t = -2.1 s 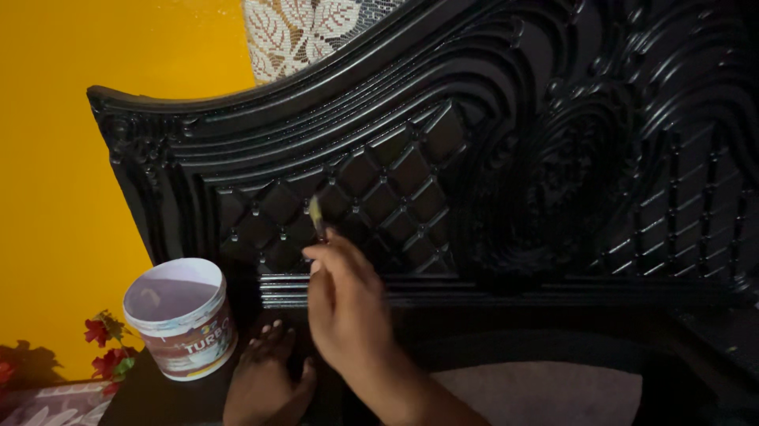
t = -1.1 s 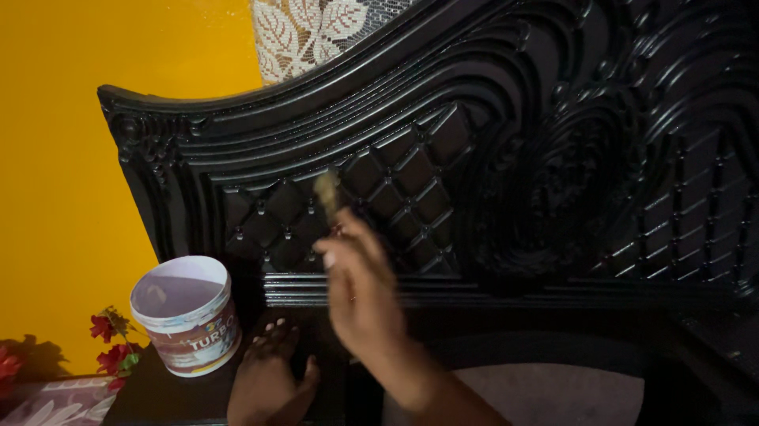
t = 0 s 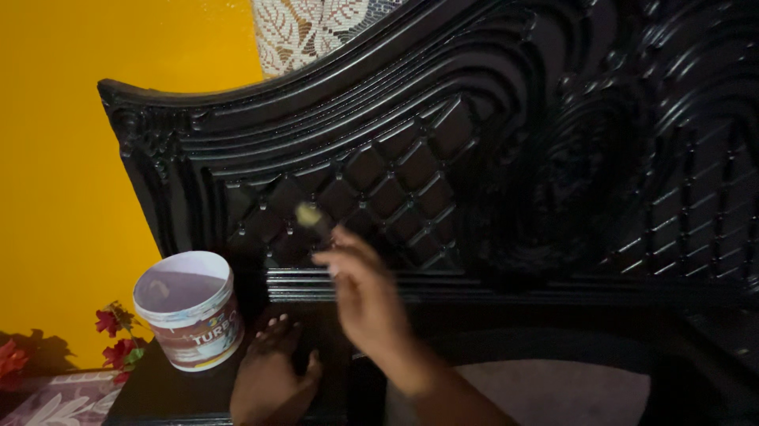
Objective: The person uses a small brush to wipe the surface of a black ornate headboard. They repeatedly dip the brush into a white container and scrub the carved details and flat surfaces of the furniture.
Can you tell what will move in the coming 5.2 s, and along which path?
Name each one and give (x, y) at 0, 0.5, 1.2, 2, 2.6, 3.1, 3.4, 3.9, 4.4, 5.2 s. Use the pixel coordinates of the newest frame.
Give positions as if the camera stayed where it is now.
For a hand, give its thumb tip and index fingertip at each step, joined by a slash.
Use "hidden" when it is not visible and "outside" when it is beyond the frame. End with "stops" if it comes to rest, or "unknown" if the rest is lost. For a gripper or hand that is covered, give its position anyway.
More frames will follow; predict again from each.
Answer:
small paintbrush with red-brown handle: (328, 240) (321, 255) (358, 224) (334, 227) (303, 268) (289, 263) (272, 236) (346, 235) (340, 260) (431, 227)
right hand: (336, 272)/(319, 257) (327, 288)/(312, 274) (363, 260)/(348, 245) (336, 272)/(323, 258) (313, 295)/(299, 284) (294, 293)/(283, 288) (287, 272)/(273, 256) (358, 263)/(344, 249) (349, 284)/(335, 272) (415, 261)/(406, 243)

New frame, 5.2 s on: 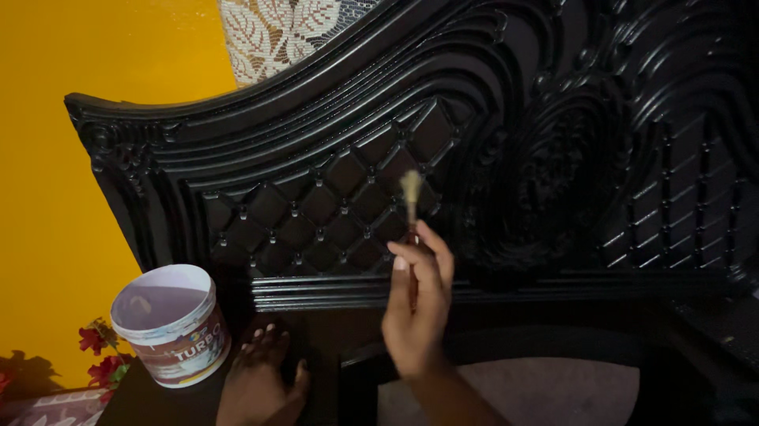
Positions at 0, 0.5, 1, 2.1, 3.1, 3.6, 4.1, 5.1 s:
small paintbrush with red-brown handle: (412, 231) (385, 243) (319, 279) (268, 302) (413, 310) (387, 299) (337, 278) (184, 275)
right hand: (397, 265)/(387, 249) (377, 277)/(369, 264) (325, 302)/(316, 296) (277, 318)/(274, 315) (392, 319)/(392, 311) (380, 310)/(376, 299) (341, 301)/(331, 293) (180, 287)/(187, 259)

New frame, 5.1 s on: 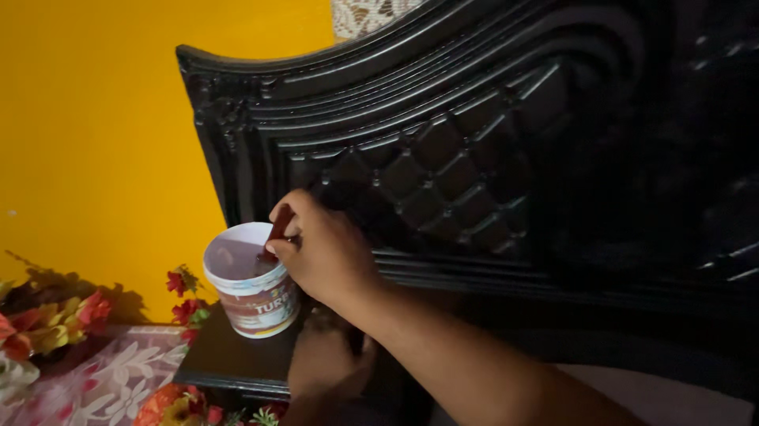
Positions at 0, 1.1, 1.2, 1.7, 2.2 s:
small paintbrush with red-brown handle: (275, 237) (442, 240) (486, 218) (391, 246) (390, 253)
right hand: (271, 248)/(279, 220) (452, 240)/(470, 224) (496, 232)/(518, 213) (402, 272)/(393, 247) (405, 283)/(388, 264)

